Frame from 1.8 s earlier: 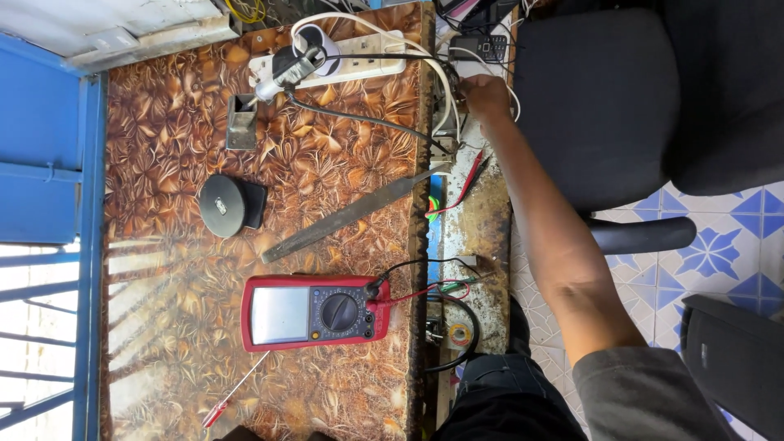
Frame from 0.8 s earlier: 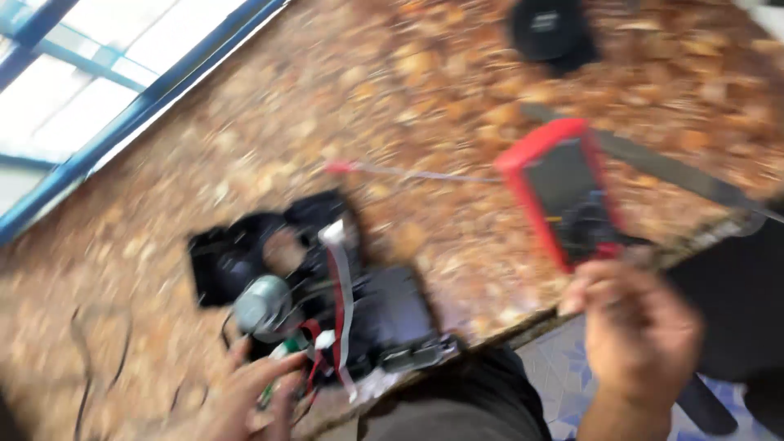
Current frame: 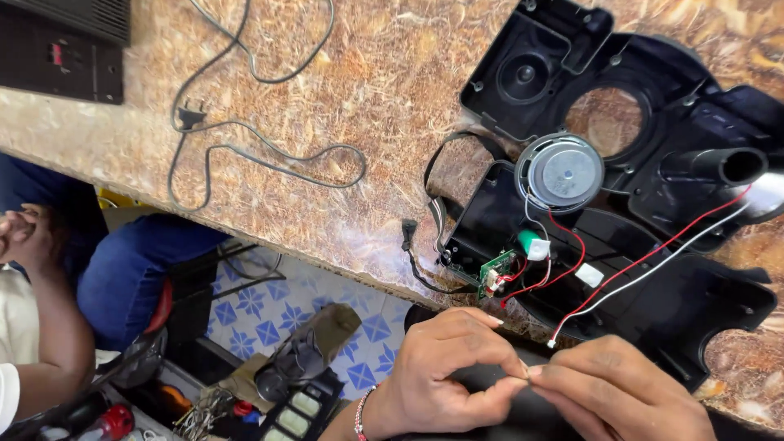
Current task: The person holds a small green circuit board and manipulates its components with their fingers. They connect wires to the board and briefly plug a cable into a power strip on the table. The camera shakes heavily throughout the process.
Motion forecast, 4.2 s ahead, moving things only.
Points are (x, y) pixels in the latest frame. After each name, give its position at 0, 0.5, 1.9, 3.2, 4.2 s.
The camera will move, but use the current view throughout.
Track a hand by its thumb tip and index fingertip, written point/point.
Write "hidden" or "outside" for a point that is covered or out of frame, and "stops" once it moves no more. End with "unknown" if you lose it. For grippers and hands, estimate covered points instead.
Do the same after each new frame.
left hand: (529, 377)/(519, 372) (481, 297)/(493, 253) (475, 303)/(495, 252) stops
right hand: (540, 397)/(534, 374) (551, 320)/(547, 313) (499, 306)/(499, 301) stops

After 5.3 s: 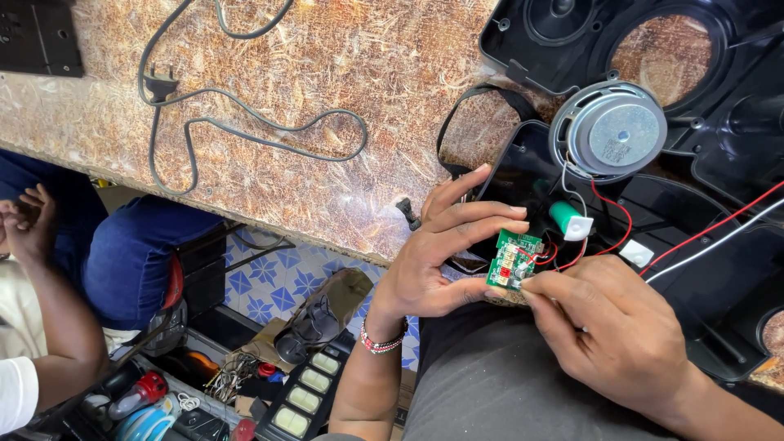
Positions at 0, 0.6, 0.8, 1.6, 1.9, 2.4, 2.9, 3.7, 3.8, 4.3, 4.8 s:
small green circuit board: (514, 260) (520, 273) (523, 272) (525, 273) (527, 272) (527, 275) (527, 275) (528, 276) (529, 275) (523, 273) (519, 270)
left hand: (503, 289)/(520, 226) (509, 302)/(522, 226) (499, 292)/(531, 226) (504, 294)/(534, 257) (507, 295)/(536, 261) (508, 297)/(537, 262) (509, 296)/(538, 264) (510, 297)/(540, 266) (512, 298)/(540, 266) (499, 287)/(532, 255) (490, 282)/(529, 249)
right hand: (534, 292)/(534, 284) (552, 303)/(548, 288) (544, 301)/(537, 287) (539, 295)/(533, 285) (549, 294)/(536, 291) (548, 293)/(539, 292) (547, 292)/(534, 287) (548, 291)/(536, 289) (553, 287)/(538, 286) (554, 294)/(553, 281) (558, 286)/(557, 272)

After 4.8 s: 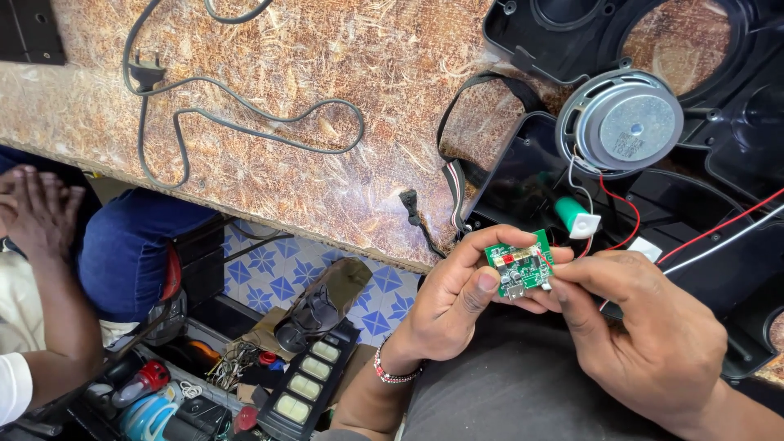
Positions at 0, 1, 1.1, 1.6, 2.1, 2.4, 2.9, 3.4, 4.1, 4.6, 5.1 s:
left hand: (491, 279)/(531, 243) (498, 280)/(537, 246) (498, 283)/(539, 246) (505, 285)/(542, 232) (506, 285)/(545, 233) (505, 283)/(543, 234) (505, 280)/(542, 234) (506, 282)/(545, 235) (509, 283)/(544, 235) (508, 282)/(546, 237) (499, 276)/(543, 238)
right hand: (561, 282)/(559, 267) (550, 275)/(552, 272) (550, 275)/(553, 272) (547, 274)/(556, 280) (542, 276)/(549, 279) (545, 279)/(548, 279) (542, 277)/(547, 279) (543, 278)/(547, 279) (542, 279)/(546, 280) (542, 280)/(548, 280) (551, 279)/(558, 282)

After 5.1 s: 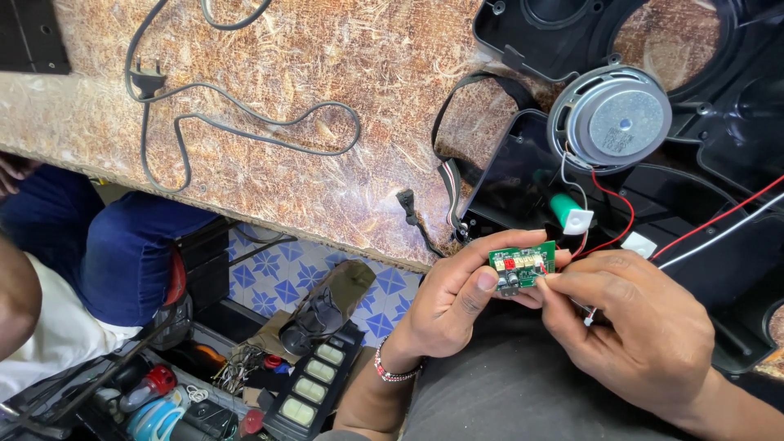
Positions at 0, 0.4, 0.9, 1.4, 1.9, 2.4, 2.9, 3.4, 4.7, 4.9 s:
small green circuit board: (522, 267) (521, 266) (521, 266) (524, 269) (523, 269) (530, 286) (526, 281) (518, 263) (533, 292) (533, 293)
left hand: (492, 275)/(536, 238) (491, 273)/(537, 236) (490, 274)/(536, 236) (493, 276)/(539, 235) (493, 277)/(538, 234) (515, 314)/(541, 254) (502, 293)/(533, 263) (522, 305)/(527, 242) (519, 300)/(529, 260) (519, 299)/(531, 259)
right hand: (545, 278)/(551, 280) (544, 280)/(555, 281) (541, 279)/(546, 284) (556, 270)/(560, 263) (563, 272)/(559, 255) (558, 287)/(552, 278) (559, 288)/(553, 286) (548, 278)/(552, 274) (557, 288)/(558, 277) (554, 285)/(555, 277)

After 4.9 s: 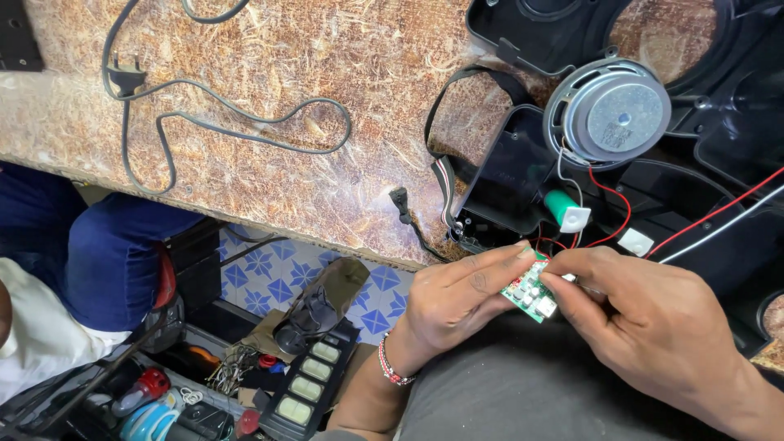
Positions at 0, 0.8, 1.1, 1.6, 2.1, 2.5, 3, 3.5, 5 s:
small green circuit board: (532, 292) (516, 279) (498, 272) (492, 268) (500, 257) stops
left hand: (518, 298)/(529, 257) (533, 303)/(515, 228) (509, 297)/(520, 209) (479, 277)/(542, 231) (490, 270)/(543, 247) (493, 268)/(542, 245) (498, 262)/(541, 245) (497, 259)/(540, 244) (492, 260)/(532, 254)
right hand: (552, 282)/(553, 274) (571, 288)/(564, 275) (576, 289)/(567, 275) (526, 287)/(521, 278) (522, 280)/(521, 265) (519, 271)/(515, 263) (522, 272)/(519, 264) (520, 277)/(517, 267) (522, 273)/(520, 274)

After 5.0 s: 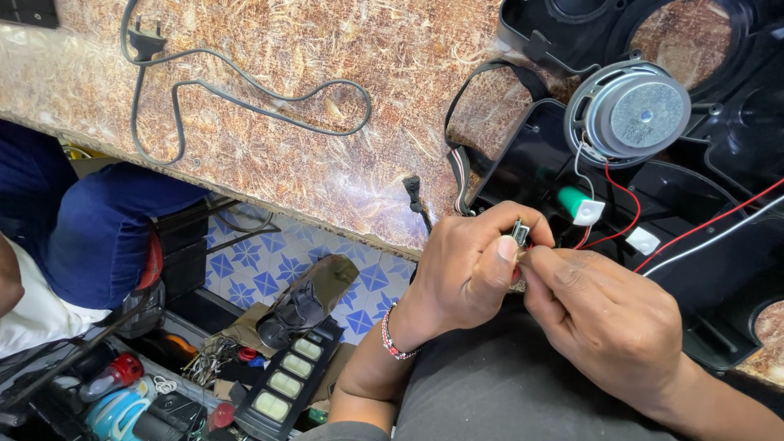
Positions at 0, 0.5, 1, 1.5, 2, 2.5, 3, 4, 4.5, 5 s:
small green circuit board: (518, 236) (511, 247) (510, 245) (486, 268) (501, 244) (491, 253) (492, 279) (494, 287) (494, 287) (507, 256)
left hand: (514, 239)/(545, 243) (503, 240)/(550, 249) (500, 237)/(547, 250) (485, 281)/(510, 240) (497, 242)/(552, 229) (489, 263)/(529, 230) (486, 313)/(526, 243) (491, 320)/(552, 251) (495, 322)/(550, 258) (499, 262)/(554, 213)
right hand: (533, 261)/(531, 262) (533, 261)/(531, 257) (531, 258)/(527, 257) (560, 260)/(565, 259) (542, 253)/(537, 249) (558, 256)/(557, 256) (554, 270)/(553, 261) (528, 280)/(521, 275) (530, 282)/(522, 275) (543, 264)/(544, 251)

